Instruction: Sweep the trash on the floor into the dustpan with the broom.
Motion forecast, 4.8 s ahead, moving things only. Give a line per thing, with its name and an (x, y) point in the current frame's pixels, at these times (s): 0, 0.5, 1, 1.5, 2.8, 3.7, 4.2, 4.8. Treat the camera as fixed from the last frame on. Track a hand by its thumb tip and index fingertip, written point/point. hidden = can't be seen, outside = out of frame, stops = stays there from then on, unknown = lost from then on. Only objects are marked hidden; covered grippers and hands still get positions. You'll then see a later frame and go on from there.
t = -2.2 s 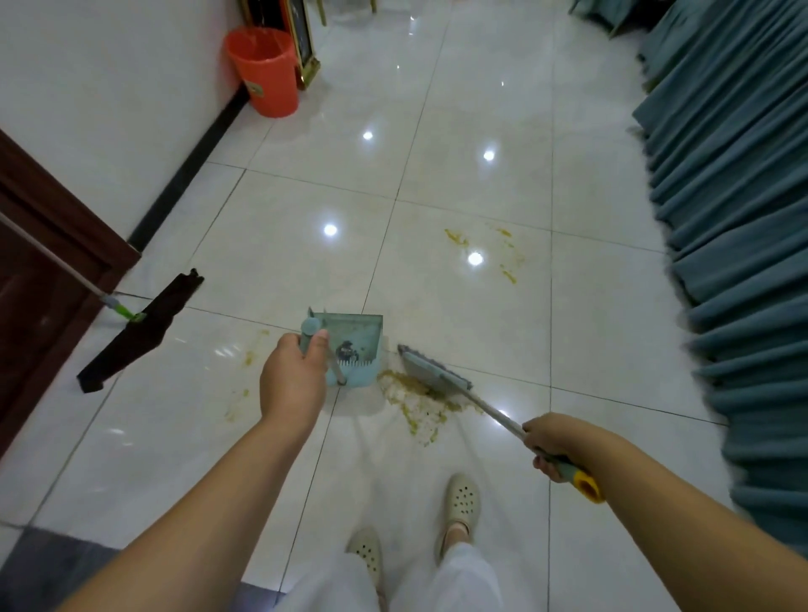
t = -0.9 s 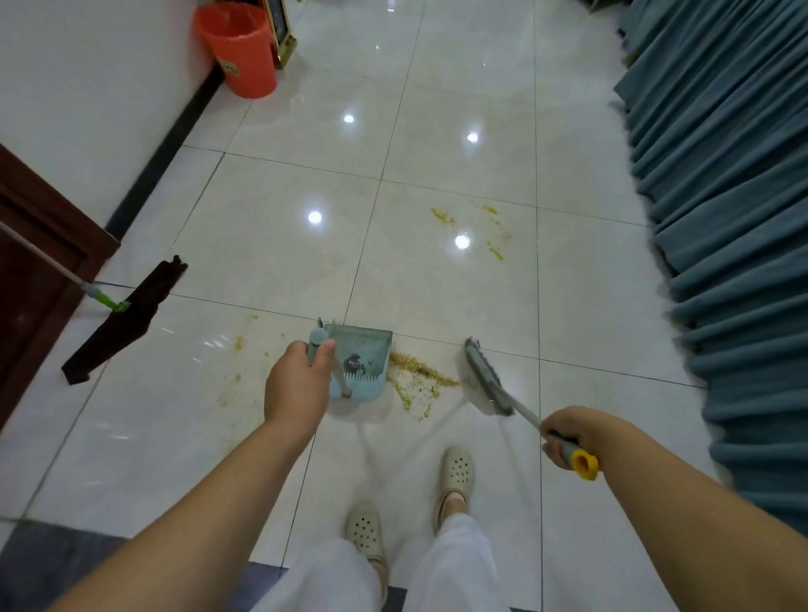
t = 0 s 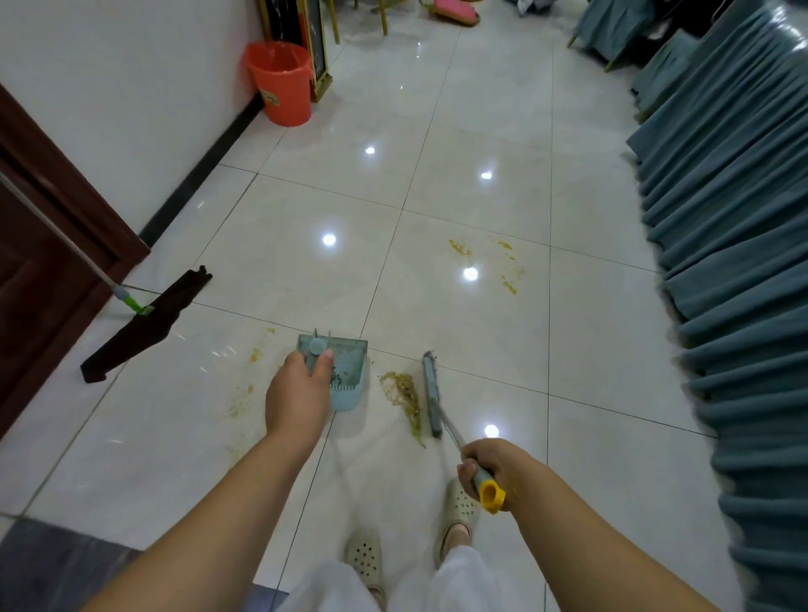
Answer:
teal long-handled dustpan: (342, 370) (316, 377) (304, 378) (307, 374) (377, 377) (436, 427) (440, 445) (409, 464)
teal broom with yellow handle tip: (447, 423) (425, 430) (449, 425) (435, 404) (467, 358) (542, 409) (544, 432) (505, 413)
pile of yellow food scraps: (407, 397) (397, 393) (405, 393) (405, 393) (405, 393) (421, 411) stops
left hand: (322, 347)/(315, 372) (281, 351)/(279, 378) (284, 348)/(279, 374) (283, 345)/(275, 371) (343, 373)/(341, 404) (399, 415)/(398, 445) (404, 433)/(405, 463) (369, 464)/(370, 495)
right hand: (462, 459)/(463, 463) (438, 456)/(438, 459) (460, 446)/(457, 449) (449, 426)/(444, 429) (504, 388)/(505, 395) (597, 418)/(612, 428) (598, 450)/(601, 453) (547, 437)/(553, 438)

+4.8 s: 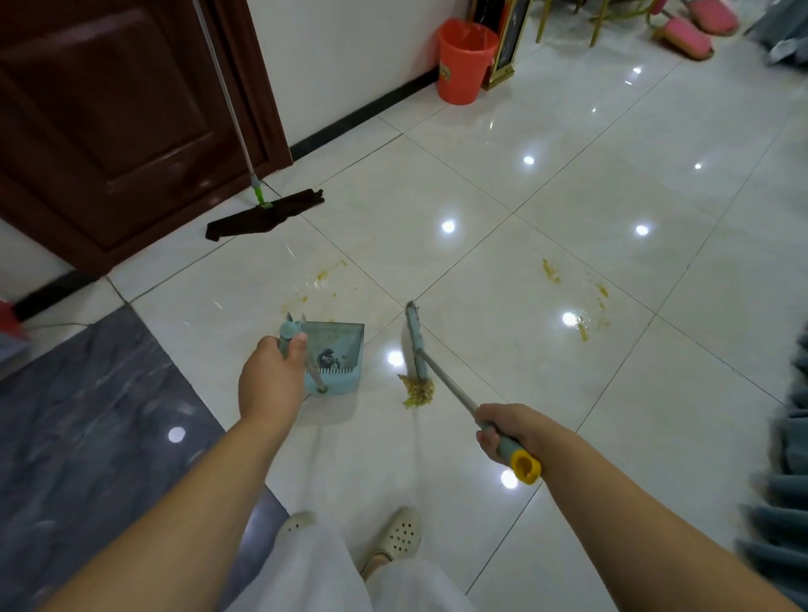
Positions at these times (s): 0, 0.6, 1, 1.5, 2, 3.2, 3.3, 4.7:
teal long-handled dustpan: (330, 356) (252, 349) (228, 367) (209, 376) (252, 394) (361, 404) (359, 405) (286, 439)
teal broom with yellow handle tip: (448, 381) (381, 343) (367, 393) (321, 429) (368, 423) (462, 381) (449, 398) (383, 443)
pile of yellow food scraps: (417, 390) (415, 390) (415, 390) (415, 390) (415, 390) (415, 390) (415, 390) (352, 431)
left hand: (293, 329)/(287, 359) (217, 341)/(210, 369) (196, 344)/(190, 372) (176, 346)/(171, 374) (237, 353)/(221, 377) (356, 365)/(332, 382) (351, 362)/(329, 379) (270, 421)/(243, 430)
right hand: (474, 423)/(479, 427) (406, 355)/(400, 357) (391, 415)/(385, 415) (353, 448)/(345, 452) (404, 450)/(397, 461) (473, 423)/(471, 426) (458, 435)/(459, 439) (411, 484)/(419, 488)

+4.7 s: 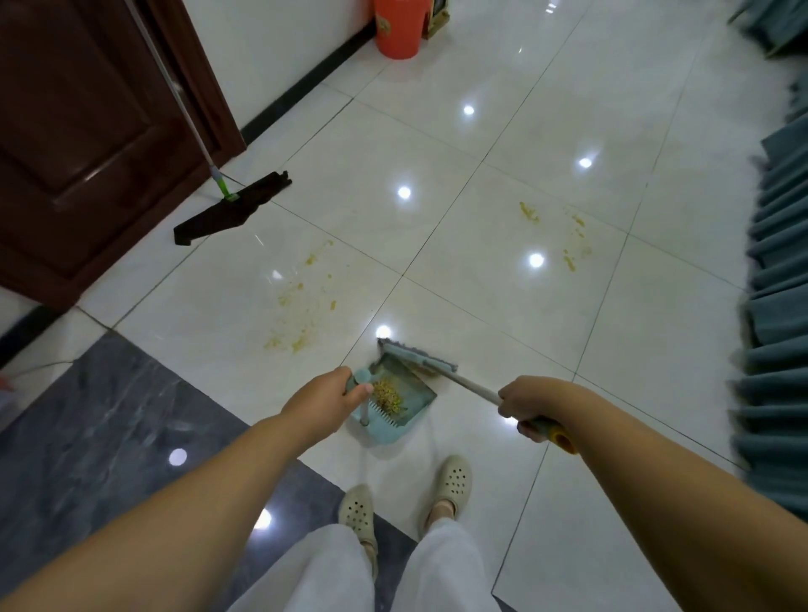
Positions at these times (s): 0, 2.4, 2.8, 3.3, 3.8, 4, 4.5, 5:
teal long-handled dustpan: (390, 396) (384, 453) (383, 462) (352, 468) (315, 479) (289, 492) (250, 516) (221, 530)
teal broom with yellow handle tip: (467, 384) (466, 417) (492, 413) (465, 430) (415, 450) (407, 458) (382, 486) (337, 519)
pile of yellow food scraps: (388, 399) (353, 413) (357, 409) (350, 422) (349, 419) (339, 423) (318, 435) (308, 442)
left hand: (369, 384)/(347, 398) (340, 441)/(312, 468) (334, 441)/(306, 469) (312, 443)/(282, 466) (284, 460)/(253, 475) (259, 471)/(224, 491) (216, 483)/(183, 500) (169, 503)/(146, 514)
right hand: (507, 411)/(511, 413) (522, 456)/(517, 450) (546, 445)/(545, 440) (496, 463)/(498, 468) (467, 488)/(458, 468) (436, 496)/(432, 491) (433, 531)/(426, 509) (381, 559)/(376, 546)

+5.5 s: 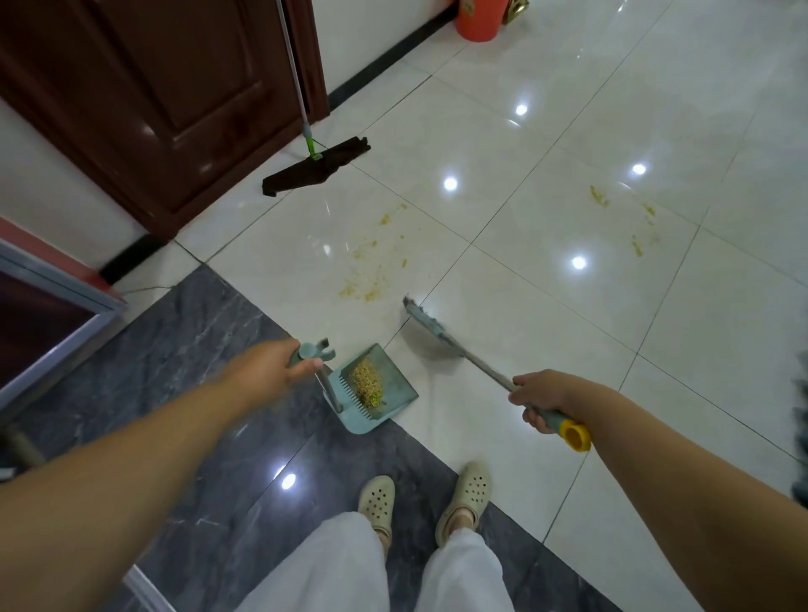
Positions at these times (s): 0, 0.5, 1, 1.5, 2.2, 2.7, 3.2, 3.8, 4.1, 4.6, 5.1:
teal long-handled dustpan: (370, 389) (360, 396) (337, 391) (310, 388) (275, 407) (254, 422) (260, 461) (259, 482) (267, 497) (252, 564) (222, 580)
teal broom with yellow handle tip: (482, 366) (443, 394) (470, 346) (436, 367) (393, 370) (344, 407) (361, 394) (347, 408) (375, 452) (403, 455) (358, 505)
pile of yellow food scraps: (367, 384) (358, 392) (334, 385) (308, 383) (274, 402) (259, 416) (258, 455) (257, 476) (266, 495) (250, 560) (219, 576)
left hand: (320, 355)/(297, 368) (310, 363)/(292, 369) (264, 388)/(245, 398) (261, 371)/(244, 384) (203, 381)/(197, 402) (185, 391)/(177, 414) (184, 450)/(177, 463) (172, 484)/(163, 493) (183, 498)/(174, 507) (138, 606)/outside (110, 593)/(96, 597)
right hand: (514, 402)/(506, 395) (485, 422)/(477, 417) (492, 377)/(498, 384) (455, 397)/(461, 401) (422, 394)/(426, 395) (378, 425)/(382, 419) (388, 421)/(395, 418) (380, 431)/(388, 417) (421, 464)/(419, 447) (446, 476)/(448, 474) (387, 524)/(389, 529)

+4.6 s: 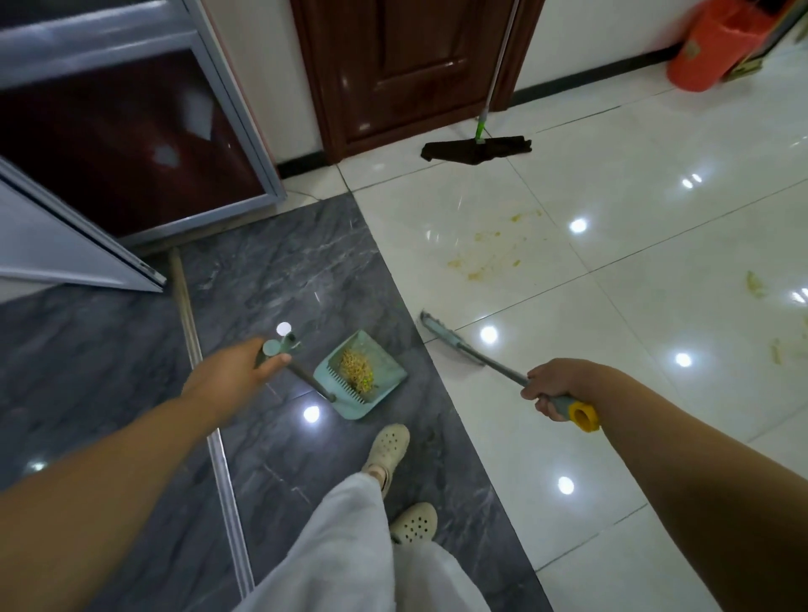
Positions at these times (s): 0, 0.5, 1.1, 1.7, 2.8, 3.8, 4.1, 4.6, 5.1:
teal long-handled dustpan: (357, 375) (330, 377) (273, 365) (246, 358) (244, 327) (241, 342) (248, 351) (312, 349) (475, 406)
teal broom with yellow handle tip: (495, 366) (445, 381) (381, 352) (328, 381) (373, 299) (330, 368) (331, 372) (375, 404) (564, 468)
pile of yellow food scraps: (357, 371) (329, 373) (273, 362) (247, 354) (244, 324) (241, 338) (245, 347) (310, 343) (477, 402)
left hand: (286, 351)/(273, 358) (269, 337)/(254, 339) (225, 327)/(214, 330) (212, 315)/(204, 317) (218, 287)/(204, 305) (227, 288)/(203, 315) (235, 313)/(220, 329) (294, 335)/(268, 341) (454, 357)/(417, 359)
right hand: (525, 398)/(527, 398) (460, 408)/(465, 408) (399, 384)/(399, 382) (354, 409)/(355, 410) (383, 324)/(389, 328) (355, 402)/(355, 406) (352, 410)/(350, 420) (395, 464)/(390, 473) (575, 538)/(569, 539)

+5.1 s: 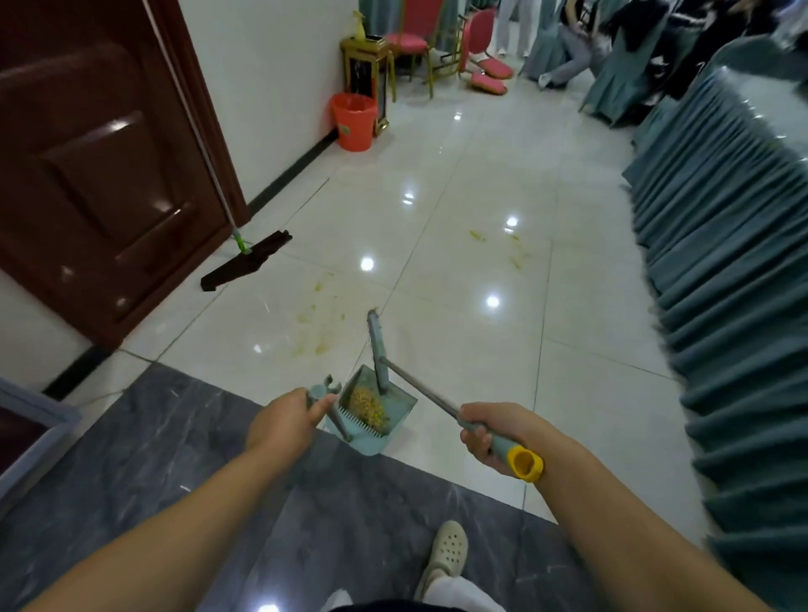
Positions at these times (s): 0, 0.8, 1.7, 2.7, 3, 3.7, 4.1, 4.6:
teal long-handled dustpan: (367, 410) (481, 298) (433, 179) (444, 104) (423, 81) (408, 47) (405, 31) (390, 3)
teal broom with yellow handle tip: (429, 394) (539, 276) (481, 161) (468, 88) (443, 63) (424, 39) (420, 20) outside
pile of yellow food scraps: (366, 406) (479, 295) (432, 177) (443, 103) (422, 79) (407, 46) (404, 31) (390, 1)
left hand: (332, 392)/(311, 415) (448, 279)/(432, 301) (416, 173)/(406, 185) (430, 92)/(421, 115) (412, 71)/(403, 92) (394, 33)/(386, 55) (392, 28)/(388, 35) outside/(365, 9)
right hand: (459, 421)/(459, 425) (565, 293)/(567, 294) (495, 172)/(496, 171) (479, 96)/(481, 94) (451, 72)/(452, 70) (430, 48)/(432, 45) (427, 28)/(429, 25) (405, 3)/(406, 1)

